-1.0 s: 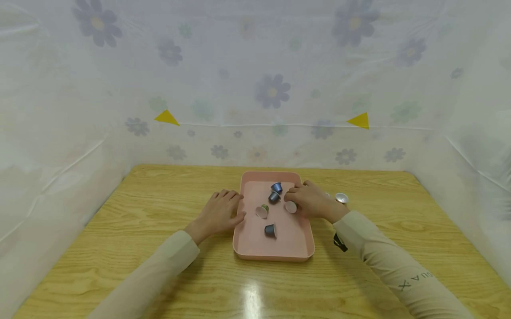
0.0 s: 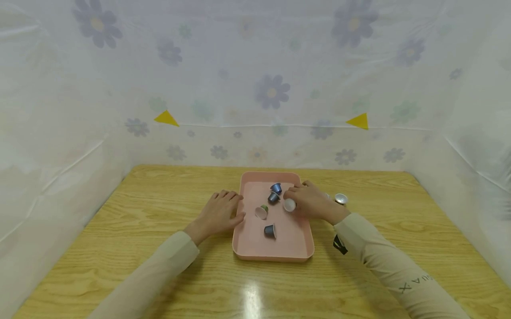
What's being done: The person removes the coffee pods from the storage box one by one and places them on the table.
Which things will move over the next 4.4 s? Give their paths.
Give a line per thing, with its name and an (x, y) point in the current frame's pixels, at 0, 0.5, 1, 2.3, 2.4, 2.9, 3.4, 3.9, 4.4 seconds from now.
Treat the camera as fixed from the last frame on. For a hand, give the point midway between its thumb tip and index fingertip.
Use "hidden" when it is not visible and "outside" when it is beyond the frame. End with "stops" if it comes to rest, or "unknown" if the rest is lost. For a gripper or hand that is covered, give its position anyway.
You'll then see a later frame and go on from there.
green coffee pod with silver lid: (289, 205) (291, 200) (296, 195) (323, 192) (325, 192) (337, 190) (349, 189) (354, 194) (355, 199)
right hand: (291, 205) (292, 201) (298, 197) (325, 194) (327, 194) (339, 192) (350, 192) (355, 197) (358, 202)

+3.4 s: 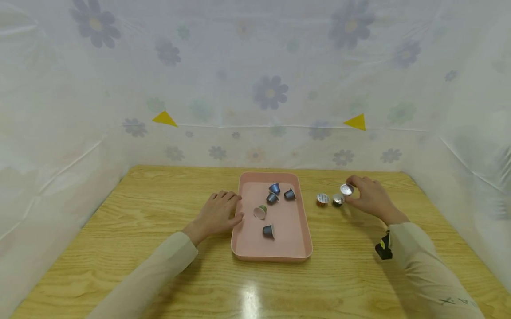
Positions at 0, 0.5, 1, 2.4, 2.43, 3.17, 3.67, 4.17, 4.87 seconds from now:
green coffee pod with silver lid: (347, 190) (352, 194) (353, 199) stops
right hand: (348, 192) (353, 197) (355, 202) (356, 199) (356, 199) (347, 197) (335, 199) (322, 203) (304, 207)

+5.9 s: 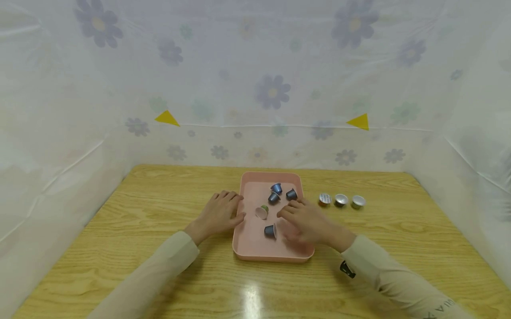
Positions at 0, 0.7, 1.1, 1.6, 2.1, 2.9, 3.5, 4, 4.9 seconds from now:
black coffee pod with silver lid: (270, 231) (270, 231) (270, 231) (270, 231) (272, 231) (280, 224) (289, 216) (299, 208) (320, 205)
right hand: (282, 226) (274, 232) (274, 233) (273, 233) (275, 232) (282, 225) (291, 217) (300, 209) (320, 207)

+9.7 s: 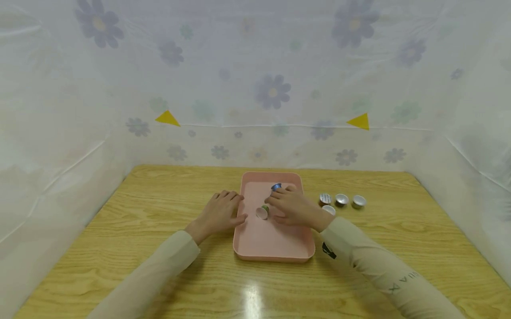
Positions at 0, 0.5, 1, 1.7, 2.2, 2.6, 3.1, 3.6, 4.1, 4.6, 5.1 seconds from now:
green coffee pod with silver lid: (263, 212) (263, 212) (262, 212) (260, 214) (262, 214) (263, 213) (267, 211) (275, 209) (285, 206) (295, 202) (307, 199)
right hand: (271, 210) (266, 211) (264, 213) (263, 213) (262, 214) (264, 212) (269, 211) (276, 210) (287, 208) (296, 203) (308, 201)

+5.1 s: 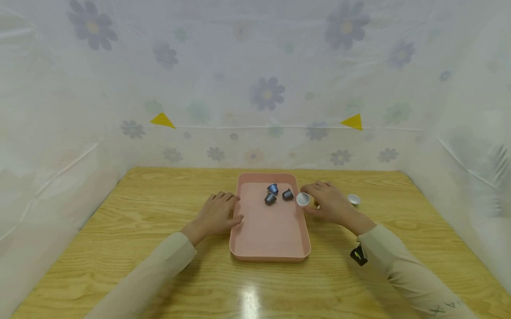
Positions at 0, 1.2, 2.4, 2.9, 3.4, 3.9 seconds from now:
green coffee pod with silver lid: (303, 199) (334, 204) (338, 210) (339, 210) (339, 210) hidden
right hand: (304, 201) (335, 205) (341, 212) stops

